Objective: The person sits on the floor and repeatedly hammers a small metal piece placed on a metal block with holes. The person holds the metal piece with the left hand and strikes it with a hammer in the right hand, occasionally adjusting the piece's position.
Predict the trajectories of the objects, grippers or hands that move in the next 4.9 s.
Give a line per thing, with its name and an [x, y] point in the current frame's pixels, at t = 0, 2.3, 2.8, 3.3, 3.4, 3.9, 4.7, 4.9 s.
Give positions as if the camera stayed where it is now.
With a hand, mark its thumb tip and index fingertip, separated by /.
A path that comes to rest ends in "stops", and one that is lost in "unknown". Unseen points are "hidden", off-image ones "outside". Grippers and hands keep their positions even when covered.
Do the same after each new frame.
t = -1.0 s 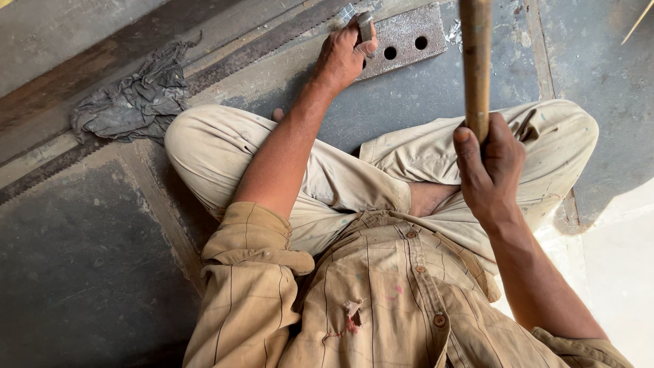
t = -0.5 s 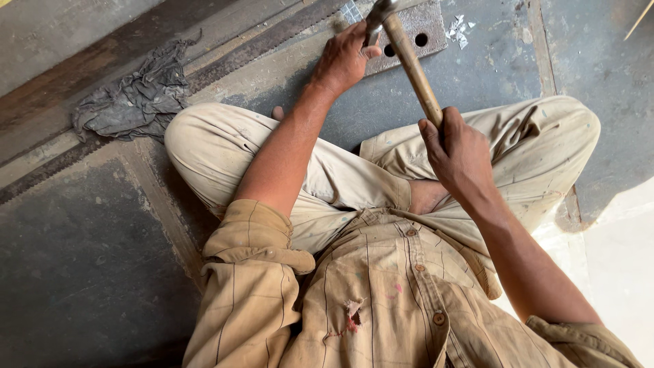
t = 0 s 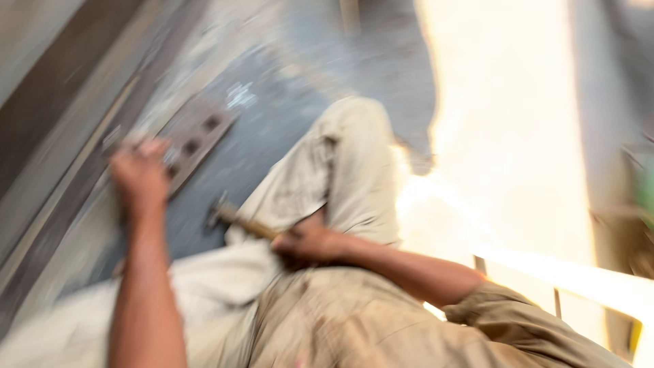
ball-peen hammer with wooden handle: [255, 228] [205, 153] [213, 164] [216, 163] [218, 160] [230, 145] [237, 134] [239, 131]
steel chisel: [138, 148] hidden [120, 143] [129, 142] [132, 142] [147, 140] [163, 132] [163, 131]
right hand: [273, 242]/[287, 253] [237, 194]/[257, 192] [240, 193]/[261, 191] [242, 192]/[263, 189] [244, 190]/[263, 193] [252, 179]/[268, 190] [364, 167]/[337, 159] [271, 179]/[280, 178]

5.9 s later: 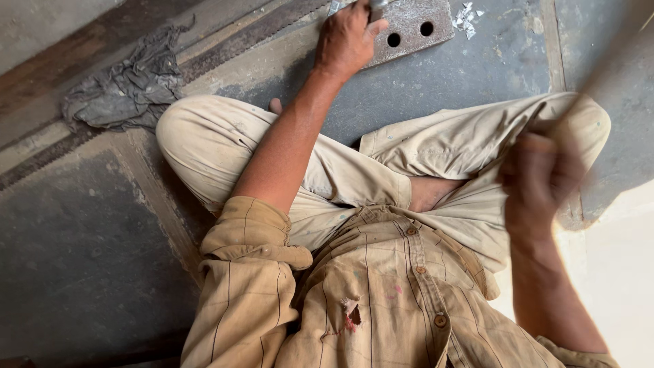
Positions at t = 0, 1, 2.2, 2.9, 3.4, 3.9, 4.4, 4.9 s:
ball-peen hammer with wooden handle: [598, 77] [485, 89] [486, 96] [638, 144] [460, 59] [499, 69] [468, 64] [442, 59]
steel chisel: [376, 11] [370, 15] [362, 4] [370, 10] [360, 4] [370, 4] [376, 4] [379, 6]
left hand: [386, 23]/[371, 9] [383, 19]/[366, 12] [377, 13]/[362, 11] [383, 20]/[368, 16] [378, 11]/[359, 11] [382, 16]/[371, 10] [388, 17]/[375, 9] [392, 16]/[375, 11]
right hand: [536, 145]/[518, 150] [469, 150]/[465, 166] [469, 146]/[464, 163] [582, 162]/[558, 156] [453, 119]/[458, 140] [482, 138]/[476, 152] [629, 151]/[592, 148] [445, 116]/[451, 130]

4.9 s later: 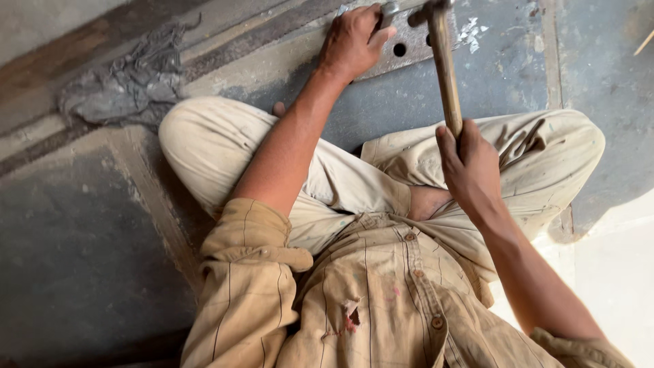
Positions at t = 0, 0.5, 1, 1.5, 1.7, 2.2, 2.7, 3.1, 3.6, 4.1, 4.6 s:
ball-peen hammer with wooden handle: [446, 74] [479, 111] [635, 221] [462, 93] [484, 94] [444, 68] [469, 59] [447, 69] [404, 154] [402, 162] [402, 162]
steel chisel: [385, 17] [376, 14] [382, 22] [375, 12] [378, 14] [391, 23] [395, 19] [381, 15] outside outside outside
small scored silver metal strip: [344, 11] [344, 11] [344, 11] [344, 11] [344, 11] hidden hidden hidden [367, 30] [364, 18] outside
left hand: [398, 28]/[381, 22] [388, 25]/[376, 19] [390, 33]/[377, 27] [388, 24]/[375, 21] [390, 26]/[378, 20] [399, 34]/[388, 22] [400, 33]/[389, 21] [393, 23]/[378, 21] outside outside outside
right hand: [446, 129]/[451, 142] [463, 162]/[460, 176] [555, 162]/[525, 154] [454, 146]/[457, 164] [470, 152]/[469, 168] [451, 122]/[462, 134] [455, 113]/[464, 130] [442, 118]/[453, 137] [410, 174]/[420, 195] [333, 104]/[332, 94] [323, 102]/[331, 89]

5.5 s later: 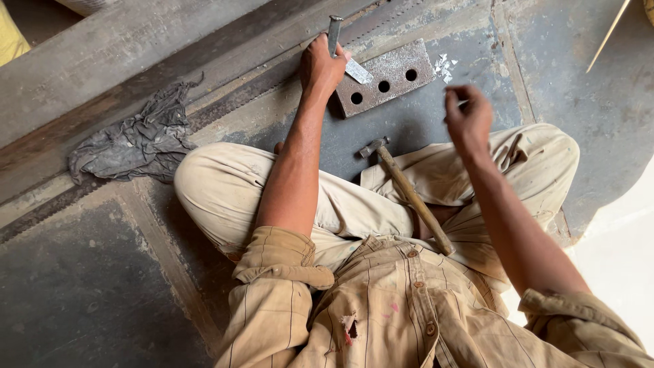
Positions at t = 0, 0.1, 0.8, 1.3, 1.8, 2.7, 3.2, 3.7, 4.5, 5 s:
ball-peen hammer with wooden handle: [407, 190] [407, 190] [407, 190] [407, 190] [410, 165] [432, 132] [446, 111] [408, 166] [444, 139] [454, 92]
steel chisel: [333, 37] [332, 38] [310, 23] [352, 51] [367, 57] [384, 62] [362, 52] [348, 48] [364, 59] [375, 67]
small scored silver metal strip: [357, 71] [357, 72] [351, 72] [364, 79] [366, 76] [369, 82] stops
left hand: [346, 49]/[332, 49] [347, 54]/[334, 54] [330, 36]/[325, 32] [367, 63]/[357, 54] [376, 68]/[372, 55] [385, 75]/[378, 58] [373, 61]/[370, 57] [369, 61]/[363, 67] [370, 66]/[369, 58] [380, 72]/[378, 65]
right hand: [445, 95]/[443, 92] [424, 114]/[421, 109] [355, 114]/[363, 80] [383, 146]/[391, 120] [405, 178]/[411, 160] [585, 161]/[579, 150] [442, 147]/[449, 162] [407, 190]/[413, 200] [438, 168]/[436, 180] [443, 118]/[449, 132]

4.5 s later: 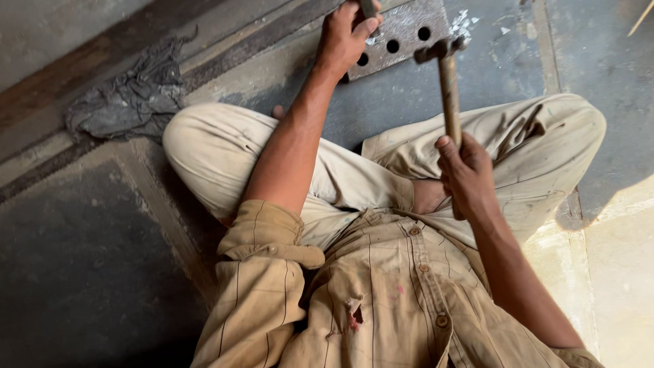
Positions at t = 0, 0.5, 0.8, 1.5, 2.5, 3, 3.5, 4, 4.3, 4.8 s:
ball-peen hammer with wooden handle: [451, 105] [465, 46] [479, 43] [441, 51] [407, 99] [451, 81] [428, 14] [457, 19] [474, 29] [447, 31]
steel chisel: [369, 10] [381, 20] [379, 18] [374, 15] [369, 4] [365, 12] [368, 9] [363, 17] [371, 14] [376, 11]
left hand: [376, 19]/[375, 8] [387, 26]/[385, 17] [387, 23]/[380, 22] [384, 15]/[376, 12] [372, 0]/[373, 2] [377, 6]/[372, 3] [380, 15]/[369, 0] [378, 10]/[371, 4] [381, 18]/[371, 7] [384, 19]/[375, 8]
right hand: [442, 138]/[440, 152] [450, 80]/[456, 97] [452, 76]/[454, 88] [439, 95]/[446, 112] [420, 119]/[422, 98] [448, 108]/[449, 102] [432, 31]/[439, 30] [451, 32]/[452, 21] [468, 47]/[471, 14] [453, 72]/[458, 57]

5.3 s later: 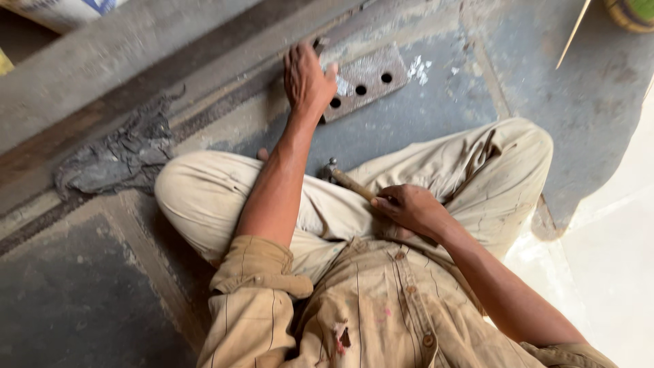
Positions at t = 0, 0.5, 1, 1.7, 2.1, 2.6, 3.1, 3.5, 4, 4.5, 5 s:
ball-peen hammer with wooden handle: [366, 193] [379, 200] [379, 200] [379, 200] [379, 200] [379, 200] [379, 200] [379, 200] [374, 194] [433, 144] [444, 135]
steel chisel: [320, 53] [316, 63] [339, 75] [346, 85] [358, 86] [353, 88] [293, 76] [297, 78] [280, 63] [321, 71] [327, 74]
small scored silver metal strip: [340, 86] [349, 79] [363, 94] [367, 109] [369, 113] [368, 112] [327, 84] [334, 85] [340, 84] stops
left hand: [333, 65]/[311, 49] [344, 75]/[323, 69] [365, 87]/[344, 79] [367, 102]/[350, 92] [371, 106]/[355, 94] [368, 105]/[353, 94] [316, 80]/[300, 82] [321, 82]/[301, 85] [294, 63]/[285, 51] [336, 81]/[327, 68] [341, 84]/[332, 70]
right hand: [375, 201]/[381, 199] [381, 108]/[380, 107] [378, 106]/[383, 109] [382, 126]/[382, 124] [384, 127]/[383, 126] [386, 131]/[388, 128] [441, 82]/[440, 78] [399, 142]/[396, 136] [382, 210]/[392, 201] [431, 182]/[437, 174] [440, 173]/[441, 174]

